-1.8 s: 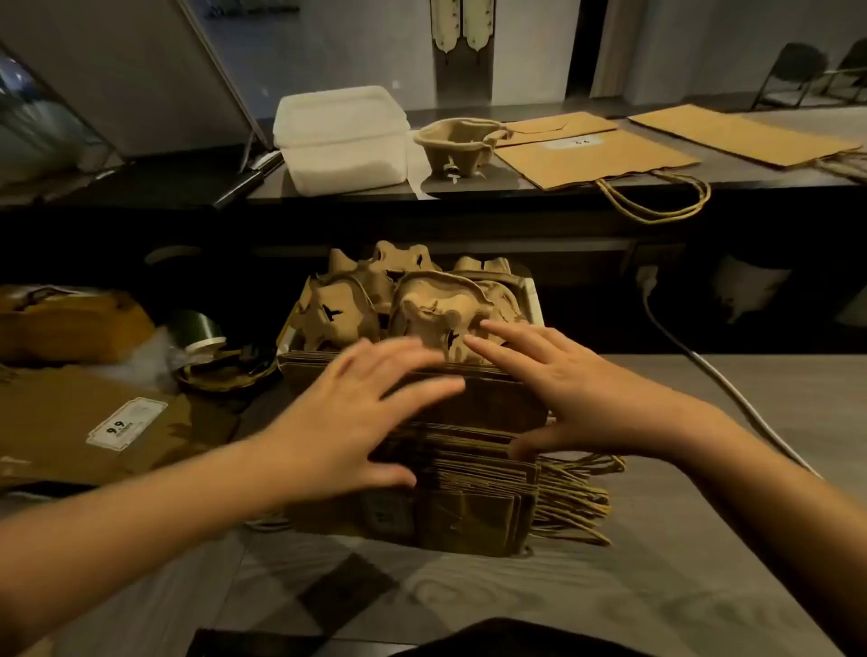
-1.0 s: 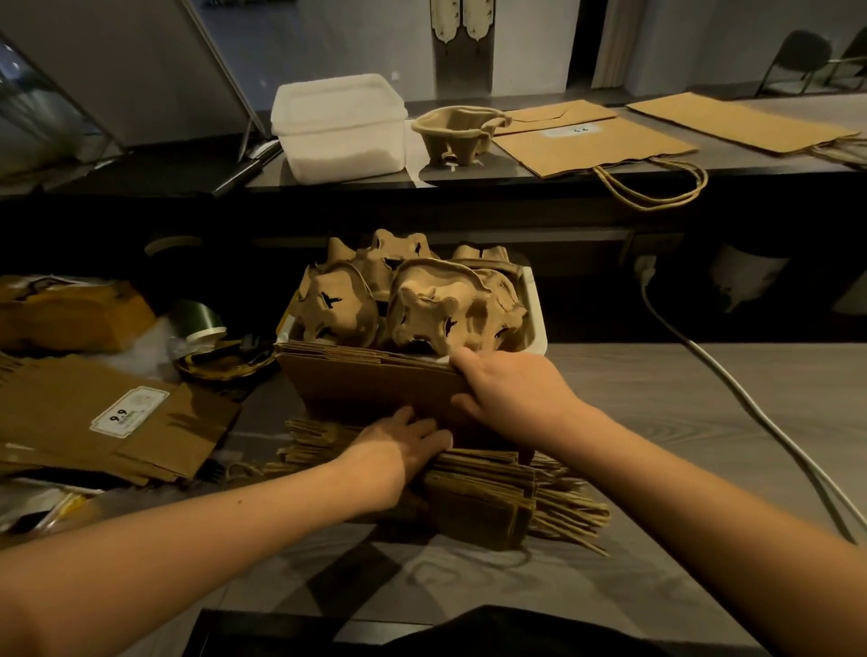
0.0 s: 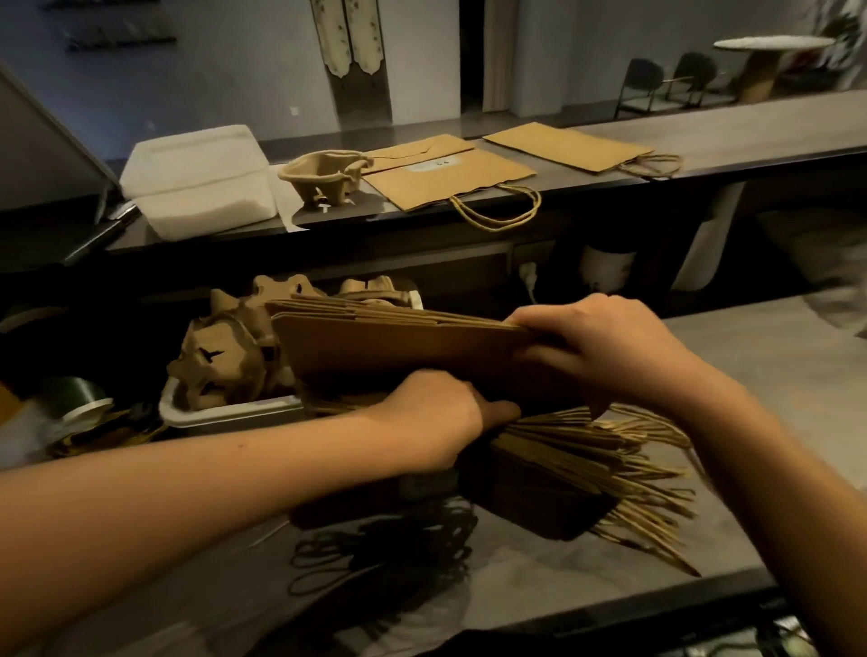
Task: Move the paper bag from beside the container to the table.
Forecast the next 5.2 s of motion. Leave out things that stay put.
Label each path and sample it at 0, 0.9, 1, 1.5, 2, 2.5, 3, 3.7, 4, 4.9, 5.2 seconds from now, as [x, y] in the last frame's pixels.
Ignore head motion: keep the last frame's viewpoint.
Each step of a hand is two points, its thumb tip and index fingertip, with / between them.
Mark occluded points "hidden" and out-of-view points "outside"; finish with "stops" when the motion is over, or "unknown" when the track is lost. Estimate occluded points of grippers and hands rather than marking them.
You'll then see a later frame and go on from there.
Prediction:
stack of brown paper bags: [454, 427] [615, 379] [609, 375] [578, 387] [557, 402] [549, 394] [607, 387] [614, 378] [614, 379] [627, 371] [627, 371]
left hand: [471, 418]/[531, 388] [614, 379]/[660, 354] [609, 374]/[641, 357] [567, 379]/[584, 379] [561, 394]/[566, 351] [562, 414]/[524, 378] [605, 414]/[586, 367] [587, 362]/[541, 364] [582, 373]/[556, 383] [546, 350]/[512, 343] [537, 320]/[513, 309]
right hand: [507, 333]/[478, 310] [670, 317]/[654, 295] [662, 318]/[648, 301] [624, 349]/[621, 339] [608, 361]/[613, 350] [599, 357]/[603, 332] [660, 354]/[665, 335] [616, 344]/[623, 330] [610, 340]/[620, 331] [579, 295]/[571, 295] [545, 291]/[533, 292]

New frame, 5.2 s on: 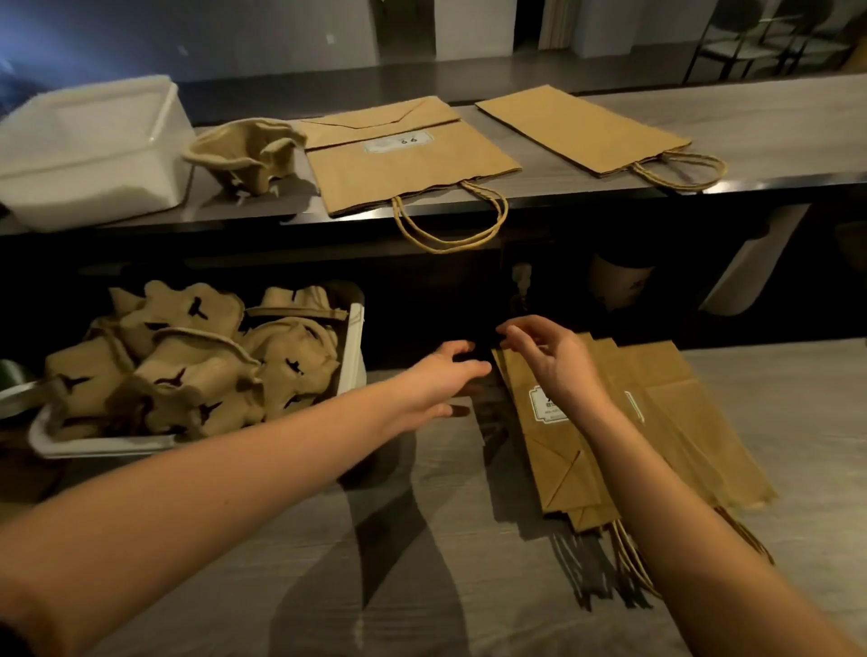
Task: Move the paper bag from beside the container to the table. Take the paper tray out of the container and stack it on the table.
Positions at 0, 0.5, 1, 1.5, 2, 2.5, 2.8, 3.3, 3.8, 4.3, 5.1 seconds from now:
pair of pulp cup trays: [176, 312] [176, 312] [176, 312] [161, 314] [169, 313] [160, 324] [118, 315] [57, 342] [206, 606] [243, 611] outside
nested pulp cup trays: [192, 379] [192, 379] [192, 379] [188, 382] [200, 379] [199, 371] [178, 367] [242, 342] [443, 428] [436, 552] [420, 580]
left hand: [490, 365]/[472, 340] [352, 361]/[357, 319] [99, 329]/[106, 287] [141, 356]/[121, 294] [161, 342]/[141, 303] [167, 338]/[142, 313] [124, 320]/[103, 292] [68, 330]/[59, 303] [238, 573]/[233, 536] [261, 587]/[264, 552] [221, 518]/[239, 496]
right hand: [507, 328]/[494, 326] [364, 354]/[362, 335] [203, 371]/[233, 296] [179, 390]/[207, 317] [200, 390]/[224, 351] [196, 377]/[213, 342] [164, 368]/[201, 318] [242, 333]/[288, 280] [415, 427]/[466, 391] [411, 509]/[444, 498] [352, 430]/[367, 411]

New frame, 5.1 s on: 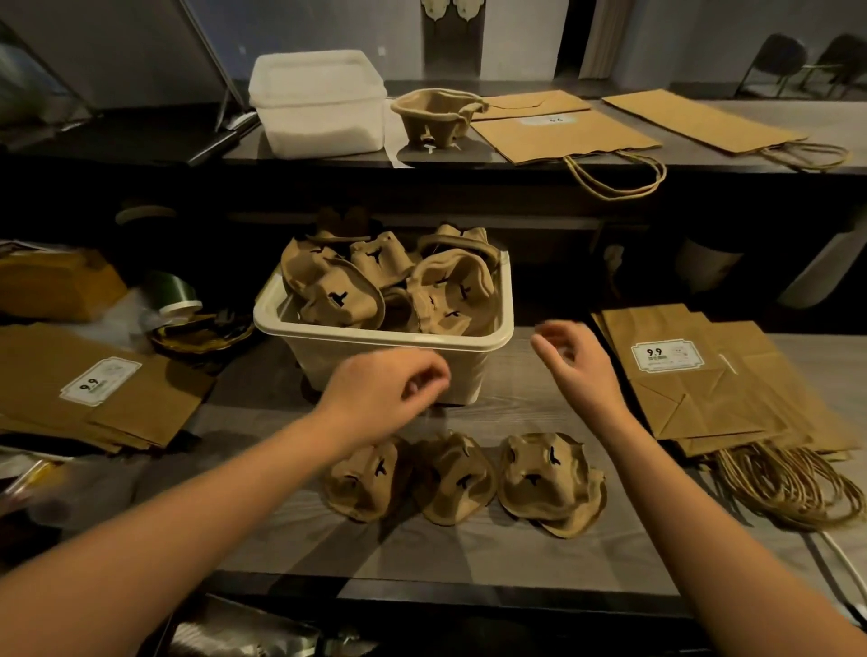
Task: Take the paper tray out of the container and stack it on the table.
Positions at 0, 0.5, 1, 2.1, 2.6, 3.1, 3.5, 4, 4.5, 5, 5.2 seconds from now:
bunch of pulp cup trays: [355, 282] [355, 282] [377, 279] [396, 234] [548, 281] [575, 448] [482, 447] [473, 482] [447, 495] stops
bunch of pulp cup trays: [452, 284] [452, 284] [438, 283] [520, 240] [678, 316] [635, 424] [632, 432] [601, 383] stops
brown pulp cup tray: hidden hidden [316, 274] [316, 274] [316, 274] [316, 274] [316, 274] [316, 274] [316, 274] [329, 293] [341, 292]
left hand: [447, 378]/[451, 368] [393, 313]/[374, 236] [396, 314]/[371, 246] [395, 268]/[370, 196] [532, 310]/[516, 226] [566, 500]/[570, 414] [464, 504]/[478, 425] [443, 515]/[500, 427] [350, 257]/[331, 221] [386, 291]/[376, 261] [383, 291]/[377, 264]
right hand: [529, 334]/[532, 326] [448, 303]/[441, 232] [439, 282]/[429, 258] [540, 250]/[546, 222] [684, 319]/[702, 288] [627, 426]/[622, 397] [594, 416]/[596, 401] [520, 359]/[517, 349] [440, 283]/[441, 261] [376, 334]/[390, 267] [382, 323]/[392, 270]

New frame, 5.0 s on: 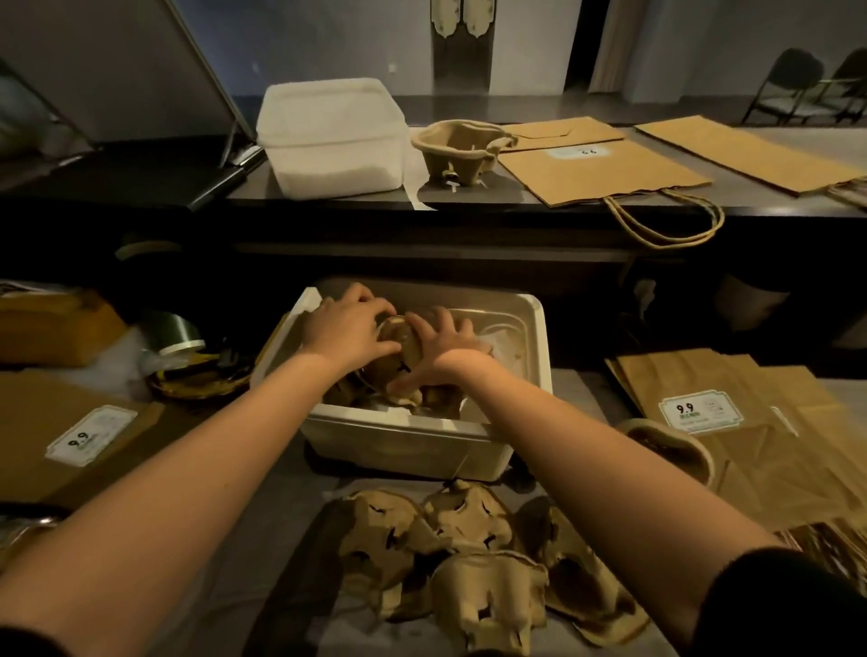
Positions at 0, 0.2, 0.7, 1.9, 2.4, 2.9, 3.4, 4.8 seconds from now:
brown pulp cup tray: [341, 345] [355, 344] [352, 337] [461, 510] [439, 517] stops
brown pulp cup trays: [400, 359] [409, 367] [437, 344] [560, 501] stops
brown pulp cup tray: hidden hidden hidden [384, 371] [384, 371] [392, 364] [390, 358] [450, 395]
brown pulp cup tray: hidden hidden hidden [345, 391] [345, 391] [345, 391] [324, 385] [444, 490]
left hand: [403, 341]/[392, 306] [400, 340]/[393, 309] [359, 287]/[367, 275] [475, 491]/[481, 460] [396, 331]/[386, 309] [386, 404]/[389, 328] [368, 381]/[386, 325] [455, 437]/[456, 344]
right hand: [392, 388]/[407, 310] [398, 374]/[409, 314] [431, 354]/[448, 296] [575, 510]/[572, 436] [523, 393]/[521, 366] [452, 398]/[443, 373] [450, 399]/[440, 377] [469, 415]/[468, 340]

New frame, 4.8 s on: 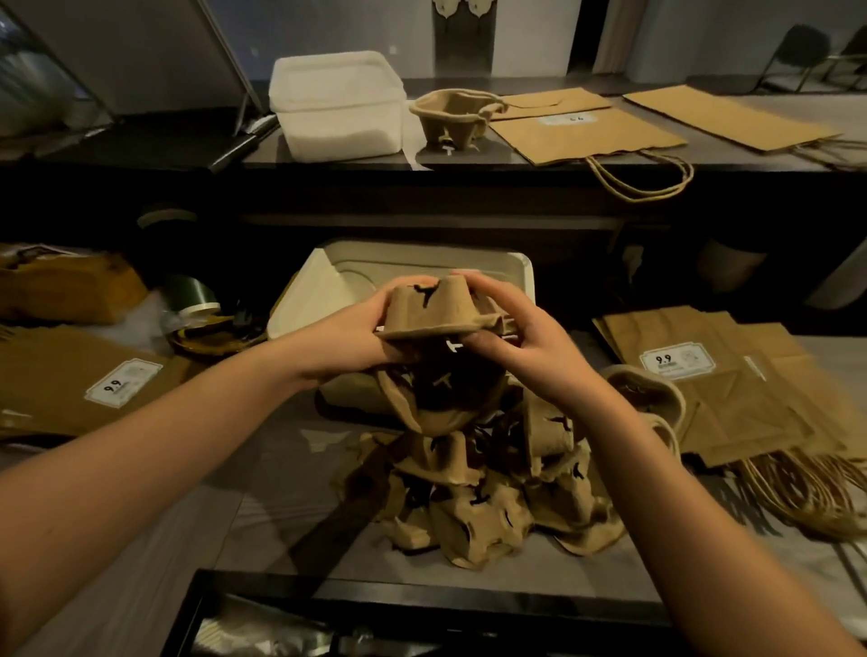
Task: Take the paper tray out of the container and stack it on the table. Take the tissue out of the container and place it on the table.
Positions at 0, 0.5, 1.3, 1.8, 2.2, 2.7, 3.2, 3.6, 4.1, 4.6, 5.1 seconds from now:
brown pulp cup tray: [440, 309] [578, 295] [613, 412] stops
brown pulp cup tray: [436, 386] [406, 387] [357, 445] [358, 453] [356, 445] stops
bunch of white tissues: [443, 322] [443, 322] [443, 322] [443, 322] [443, 322] [443, 322] [443, 322] [413, 327] [413, 334] [410, 324] [409, 290]
left hand: [447, 353]/[447, 275] [394, 360]/[407, 323] [349, 491]/[383, 430] [362, 462]/[368, 414] [387, 329]/[395, 315] [399, 313]/[390, 300] [405, 343]/[378, 314] [392, 389]/[383, 357] [390, 383]/[392, 348] [395, 364]/[390, 334] [384, 325]/[384, 302]
right hand: [457, 329]/[456, 267] [567, 324]/[612, 271] [596, 449]/[634, 394] [647, 415]/[648, 397] [651, 376]/[638, 372] [636, 310]/[638, 299] [447, 338]/[444, 290] [435, 378]/[413, 324] [440, 377]/[412, 328] [428, 338]/[403, 319] [428, 304]/[405, 282]

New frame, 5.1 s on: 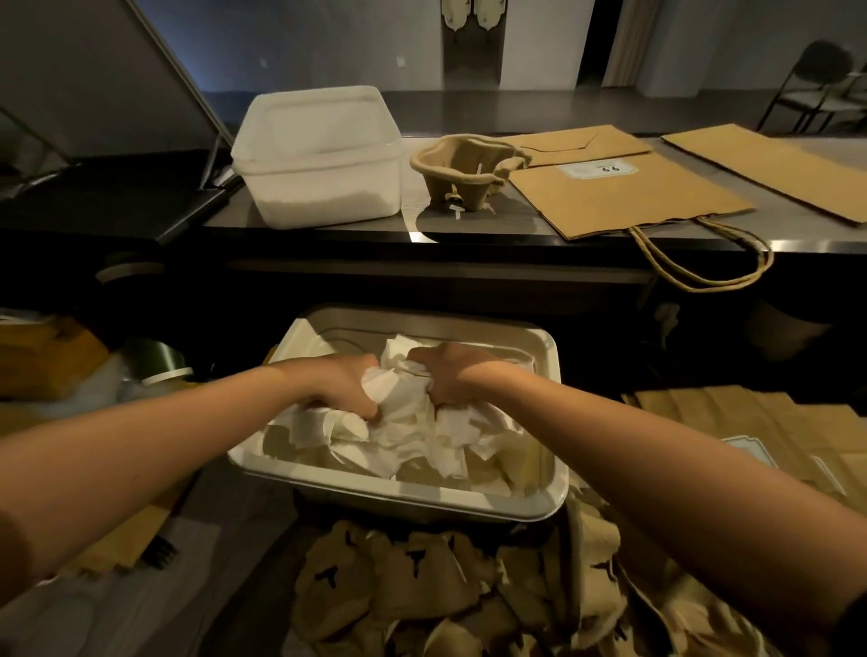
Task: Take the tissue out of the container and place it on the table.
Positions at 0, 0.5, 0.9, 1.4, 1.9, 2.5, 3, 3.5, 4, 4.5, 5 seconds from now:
bunch of white tissues: [404, 406] [432, 373] [553, 374] [802, 403] [735, 426] [609, 446] [556, 446] [560, 446] [558, 451] [587, 458] [576, 452]
left hand: [376, 418]/[377, 383] [393, 369]/[393, 324] [487, 364]/[487, 323] [688, 387]/[685, 344] [672, 421]/[653, 374] [567, 449]/[558, 384] [515, 462]/[506, 394] [544, 427]/[524, 377] [476, 441]/[474, 430] [549, 450]/[567, 431] [551, 454]/[541, 417]
right hand: [430, 390]/[402, 357] [458, 346]/[432, 312] [560, 351]/[532, 303] [768, 387]/[730, 319] [722, 402]/[690, 365] [602, 421]/[566, 389] [547, 431]/[517, 397] [554, 454]/[516, 398] [526, 432]/[511, 416] [552, 409]/[532, 405] [556, 393]/[540, 392]

